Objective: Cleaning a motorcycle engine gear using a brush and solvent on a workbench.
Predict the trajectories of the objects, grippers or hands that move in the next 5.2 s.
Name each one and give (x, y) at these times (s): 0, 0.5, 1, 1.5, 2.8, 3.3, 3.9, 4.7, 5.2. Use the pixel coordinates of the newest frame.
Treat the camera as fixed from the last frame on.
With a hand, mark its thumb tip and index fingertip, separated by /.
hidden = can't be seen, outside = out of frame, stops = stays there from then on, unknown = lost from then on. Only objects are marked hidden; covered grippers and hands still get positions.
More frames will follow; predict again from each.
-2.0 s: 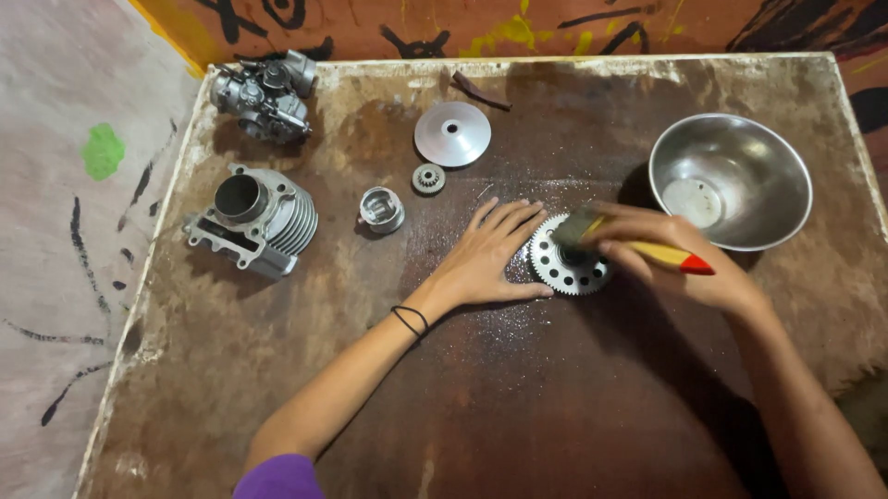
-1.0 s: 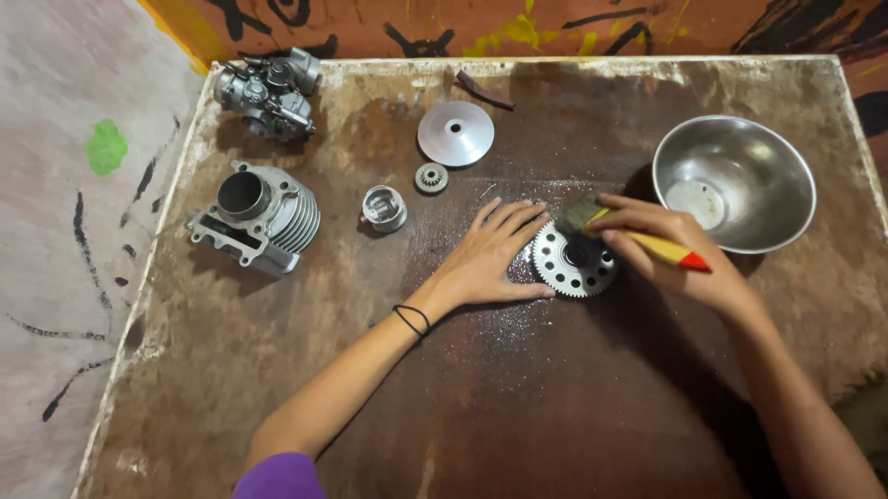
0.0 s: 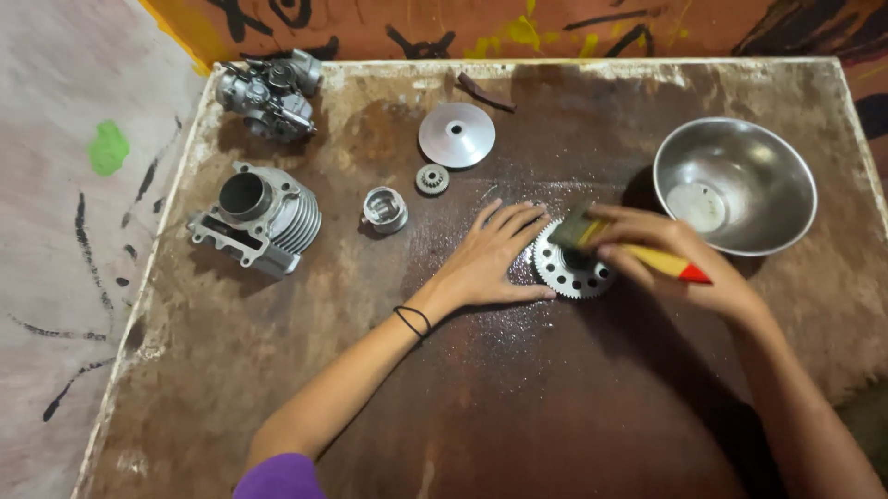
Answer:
large silver gear with holes: (574, 258) (574, 257) (574, 257) (578, 256) (561, 238) (559, 231) (557, 240) (554, 253) (552, 244)
yellow paintbrush with red tip: (631, 251) (631, 279) (617, 273) (635, 295) (628, 272) (639, 249) (636, 260) (625, 280) (631, 260)
left hand: (551, 298)/(546, 214) (542, 297)/(545, 215) (547, 299)/(546, 215) (552, 301)/(567, 231) (554, 298)/(546, 232) (555, 289)/(558, 238) (555, 291)/(558, 240) (553, 274)/(563, 234) (552, 276)/(568, 231)
right hand: (603, 257)/(592, 249) (599, 285)/(583, 274) (585, 276)/(576, 258) (606, 302)/(595, 281) (598, 265)/(600, 257) (602, 247)/(604, 238) (601, 258)/(600, 251) (586, 272)/(596, 268) (597, 262)/(603, 252)

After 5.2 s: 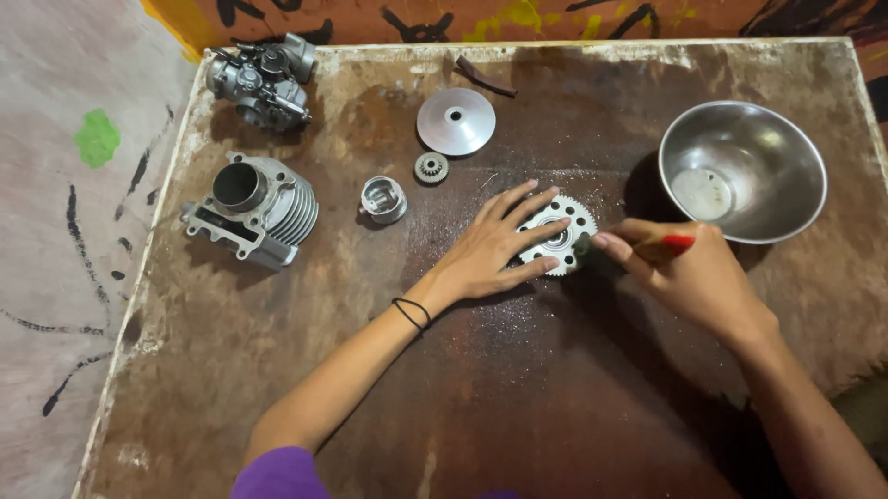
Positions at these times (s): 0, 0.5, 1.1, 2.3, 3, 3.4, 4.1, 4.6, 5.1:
large silver gear with holes: (555, 234) (552, 235) (558, 248) (560, 254) (564, 247) (568, 243) (575, 237) stops
yellow paintbrush with red tip: (635, 249) (623, 268) (628, 275) (624, 267) (643, 252) (638, 261) (643, 250) (641, 257) (632, 253)
left hand: (555, 267)/(570, 220) (552, 253)/(541, 194) (550, 248)/(540, 199) (551, 248)/(542, 204) (549, 247)/(538, 204) (549, 247)/(540, 203) (550, 247)/(540, 201) (550, 247)/(541, 202) (550, 251)/(555, 204)
right hand: (601, 253)/(606, 242) (591, 265)/(593, 258) (592, 268)/(594, 258) (591, 262)/(593, 258) (606, 248)/(608, 244) (599, 252)/(602, 249) (605, 243)/(607, 239) (606, 252)/(607, 244) (595, 256)/(599, 248)

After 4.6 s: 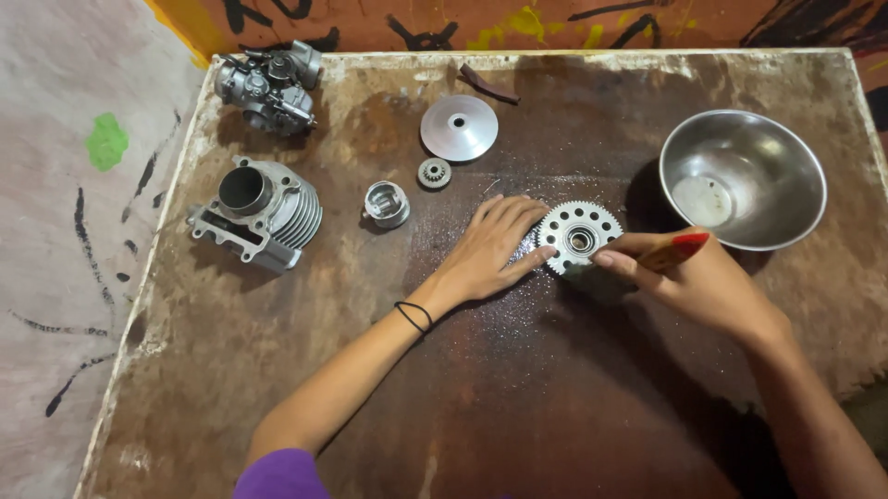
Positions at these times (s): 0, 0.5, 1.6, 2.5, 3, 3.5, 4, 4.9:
yellow paintbrush with red tip: (642, 263) (633, 260) (646, 250) (645, 256) (651, 248) (644, 262) (651, 243) (645, 249)
left hand: (552, 252)/(543, 208) (552, 256)/(557, 210) (554, 264)/(572, 224) (555, 265)/(572, 226) (553, 265)/(573, 227) (553, 262)/(570, 226) (552, 262)/(571, 225) (542, 255)/(550, 238)
right hand: (608, 258)/(609, 250) (597, 261)/(600, 254) (609, 248)/(618, 240) (609, 249)/(615, 247) (614, 244)/(616, 240) (610, 249)/(614, 239) (619, 238)/(623, 228) (611, 244)/(613, 235)

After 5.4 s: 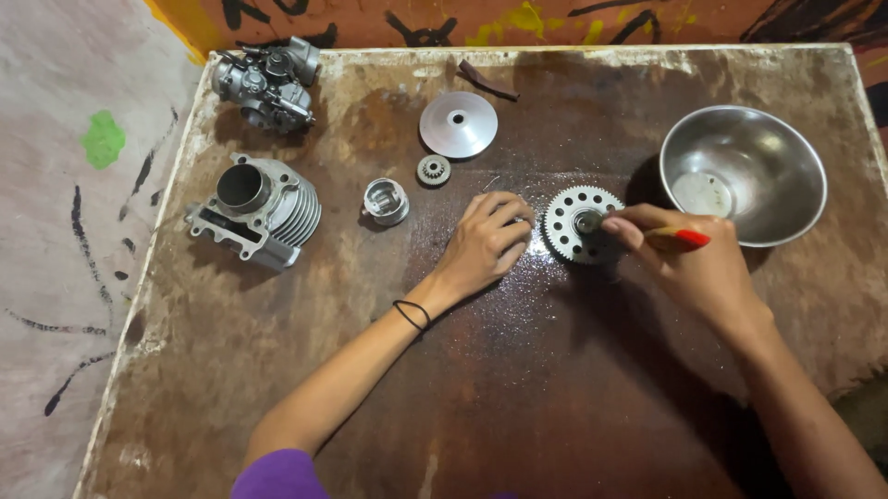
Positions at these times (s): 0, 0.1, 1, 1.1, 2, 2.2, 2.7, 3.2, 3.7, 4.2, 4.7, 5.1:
large silver gear with holes: (586, 225) (586, 225) (586, 225) (586, 225) (586, 225) (586, 225) (586, 225) (596, 219) (595, 212) (574, 259) stops
yellow paintbrush with red tip: (645, 233) (638, 242) (639, 257) (649, 240) (653, 226) (645, 241) (645, 242) (654, 233) (664, 223) (646, 230) (656, 251) (659, 240)
left hand: (527, 241)/(523, 233) (524, 239)/(523, 236) (517, 237)/(510, 239) (512, 242)/(503, 253) (504, 242)/(504, 256) (515, 250)/(498, 263) (504, 237)/(520, 238) (553, 277)/(564, 230) (550, 274)/(556, 228) (557, 298)/(551, 216) (558, 311)/(574, 256) (558, 312)/(573, 257)
right hand: (608, 235)/(610, 225) (606, 237)/(609, 225) (604, 251)/(598, 237) (613, 238)/(605, 225) (616, 225)/(612, 216) (613, 234)/(607, 224) (616, 233)/(612, 224) (619, 225)/(611, 214) (622, 215)/(614, 206) (609, 225)/(597, 224) (622, 251)/(617, 247) (624, 246)/(618, 237)

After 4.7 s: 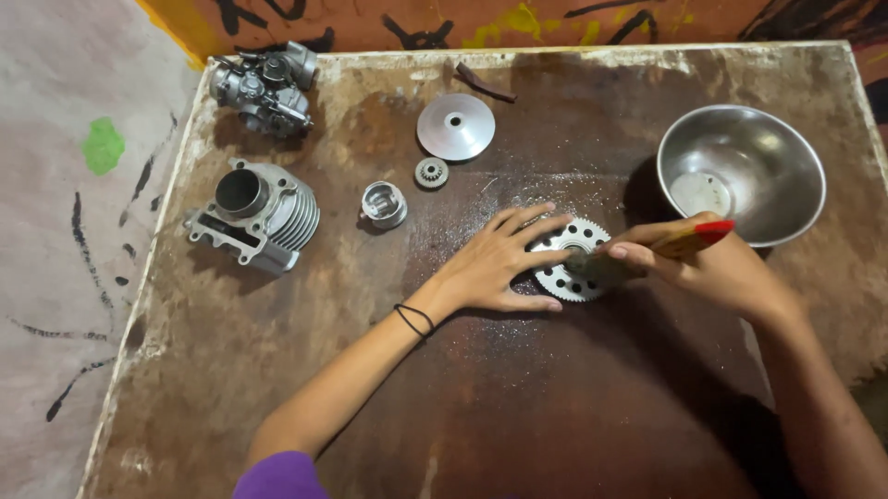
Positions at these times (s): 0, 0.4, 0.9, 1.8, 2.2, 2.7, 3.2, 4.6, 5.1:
yellow paintbrush with red tip: (653, 249) (656, 238) (645, 253) (650, 249) (658, 244) (654, 234) (654, 251) (645, 253) (637, 272)
left hand: (557, 311)/(571, 256) (557, 312)/(571, 257) (556, 306)/(566, 253) (558, 305)/(567, 255) (557, 302)/(559, 258) (558, 301)/(564, 259) (559, 299)/(567, 258) (559, 291)/(569, 254) (557, 289)/(572, 254)
right hand: (619, 250)/(615, 246) (621, 245)/(615, 236) (615, 255)/(608, 247) (615, 245)/(606, 236) (613, 247)/(603, 244) (623, 227)/(614, 223) (616, 250)/(603, 248) (605, 249)/(618, 260) (603, 273)/(612, 274)

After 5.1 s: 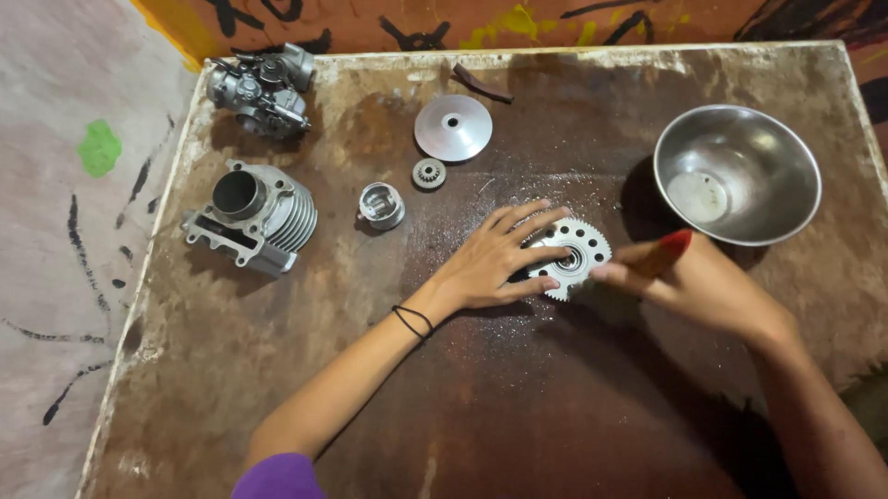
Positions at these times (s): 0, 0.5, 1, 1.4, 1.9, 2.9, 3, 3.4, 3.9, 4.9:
right hand: (601, 272)/(610, 272) (602, 262)/(611, 259) (595, 266)/(612, 267) (596, 265)/(607, 265) (596, 268)/(608, 267) (604, 254)/(624, 259) (599, 266)/(611, 266) (593, 269)/(611, 274) (602, 256)/(620, 262) (601, 265)/(613, 268)

